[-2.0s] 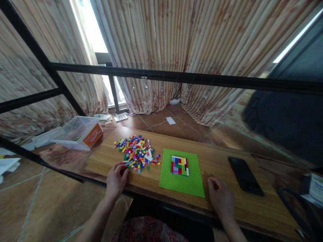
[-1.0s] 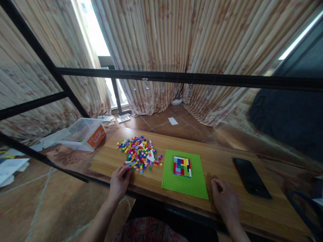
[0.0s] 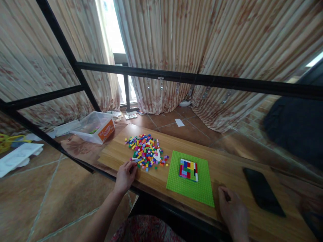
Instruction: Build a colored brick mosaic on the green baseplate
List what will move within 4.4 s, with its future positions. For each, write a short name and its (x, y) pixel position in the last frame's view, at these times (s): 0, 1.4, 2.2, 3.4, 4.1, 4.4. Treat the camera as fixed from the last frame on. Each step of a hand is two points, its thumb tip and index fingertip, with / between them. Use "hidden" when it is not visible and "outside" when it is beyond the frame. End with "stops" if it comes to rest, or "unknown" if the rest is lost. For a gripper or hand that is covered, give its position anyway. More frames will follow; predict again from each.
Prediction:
left hand: (137, 167)/(138, 167) (195, 171)/(196, 175) (194, 171)/(195, 172) (191, 170)/(194, 167) (161, 179)/(164, 180) (142, 173)/(145, 173)

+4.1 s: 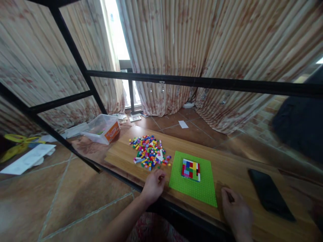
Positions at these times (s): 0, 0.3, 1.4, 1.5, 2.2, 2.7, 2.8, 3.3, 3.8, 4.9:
small red brick: hidden hidden hidden hidden (171, 165) (184, 171) (184, 172) (180, 173) (182, 174) (193, 171)
left hand: (163, 178)/(166, 179) (145, 172)/(148, 171) (167, 166)/(166, 165) (168, 165)/(166, 165) (170, 167)/(174, 168) (183, 174)/(185, 175) (183, 175)/(186, 176) (179, 173)/(181, 174) (180, 175)/(182, 176) (195, 172)/(199, 175)
right hand: (223, 191)/(223, 191) (223, 192)/(223, 191) (223, 191)/(223, 192) (222, 191)/(222, 192) (223, 189)/(221, 190) (223, 188)/(220, 189) (223, 188)/(220, 189) (224, 188)/(221, 189) (223, 185)/(220, 186) (224, 186)/(219, 186)

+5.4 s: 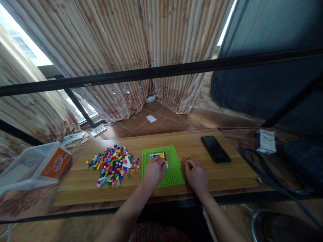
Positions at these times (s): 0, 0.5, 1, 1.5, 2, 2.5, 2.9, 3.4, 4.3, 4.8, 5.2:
left hand: (164, 164)/(167, 166) (163, 164)/(166, 166) (163, 164)/(166, 165) (163, 165)/(166, 165) (163, 165)/(167, 166) (165, 164)/(167, 168) (170, 174)/(168, 164) (167, 176)/(168, 164) (123, 188)/(126, 184) (110, 193)/(105, 185) (114, 185)/(100, 179)
right hand: (188, 163)/(185, 164) (188, 163)/(185, 164) (188, 163)/(185, 164) (187, 163)/(185, 164) (187, 163)/(185, 164) (187, 163)/(186, 164) (187, 163)/(186, 165) (187, 163)/(186, 164) (188, 165)/(190, 165) (191, 165)/(193, 166) unknown

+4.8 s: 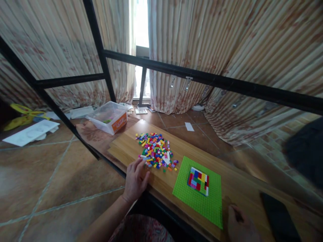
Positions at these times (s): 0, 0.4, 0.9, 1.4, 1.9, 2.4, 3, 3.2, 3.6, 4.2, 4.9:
long white brick: (166, 160) (166, 160) (166, 160) (166, 160) (170, 162) (174, 169) (194, 210) (191, 218) (194, 217) (204, 208) (172, 179)
long white brick: (166, 158) (166, 158) (166, 158) (166, 158) (170, 161) (173, 166) (189, 208) (187, 214) (186, 211) (173, 186) (164, 173)
left hand: (148, 172)/(148, 162) (150, 166)/(142, 153) (164, 163)/(159, 151) (167, 163)/(167, 158) (165, 162)/(167, 161) (173, 170)/(171, 168) (198, 223)/(189, 219) (195, 230)/(185, 226) (193, 223)/(186, 222) (177, 190)/(177, 184) (161, 174)/(163, 173)

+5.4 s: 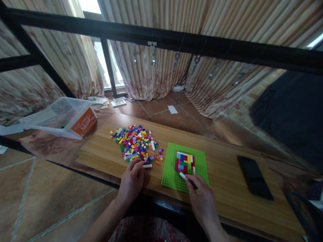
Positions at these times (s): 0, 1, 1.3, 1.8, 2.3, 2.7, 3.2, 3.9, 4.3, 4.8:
long white brick: (183, 176) (180, 168) (180, 169) stops
long white brick: (153, 145) (153, 145) (153, 145) (153, 145) (153, 145) (153, 145) (153, 145) (158, 144) (184, 157) (179, 159)
left hand: (142, 168)/(146, 163) (172, 175)/(178, 165) (172, 177)/(180, 167) (172, 177)/(179, 168) (173, 176)/(178, 165) (172, 179)/(177, 175) (177, 183)/(180, 173) (174, 181)/(179, 178) (171, 177)/(177, 170) (174, 174)/(178, 161)
right hand: (186, 179)/(183, 178) (183, 171)/(179, 170) (183, 170)/(179, 171) (184, 171)/(179, 171) (199, 183)/(196, 177) (185, 184)/(181, 180) (157, 154)/(155, 153) (161, 147)/(158, 145) (186, 158)/(182, 155) (179, 160)/(179, 158)

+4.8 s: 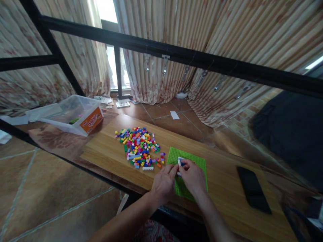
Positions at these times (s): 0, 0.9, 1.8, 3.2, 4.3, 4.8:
long white brick: (148, 168) (148, 168) (148, 168) (148, 168) (148, 168) (158, 172)
right hand: (180, 165)/(180, 162) (180, 167)/(178, 160) (178, 167)/(177, 161) (178, 167)/(177, 162) (150, 170)/(147, 171) unknown

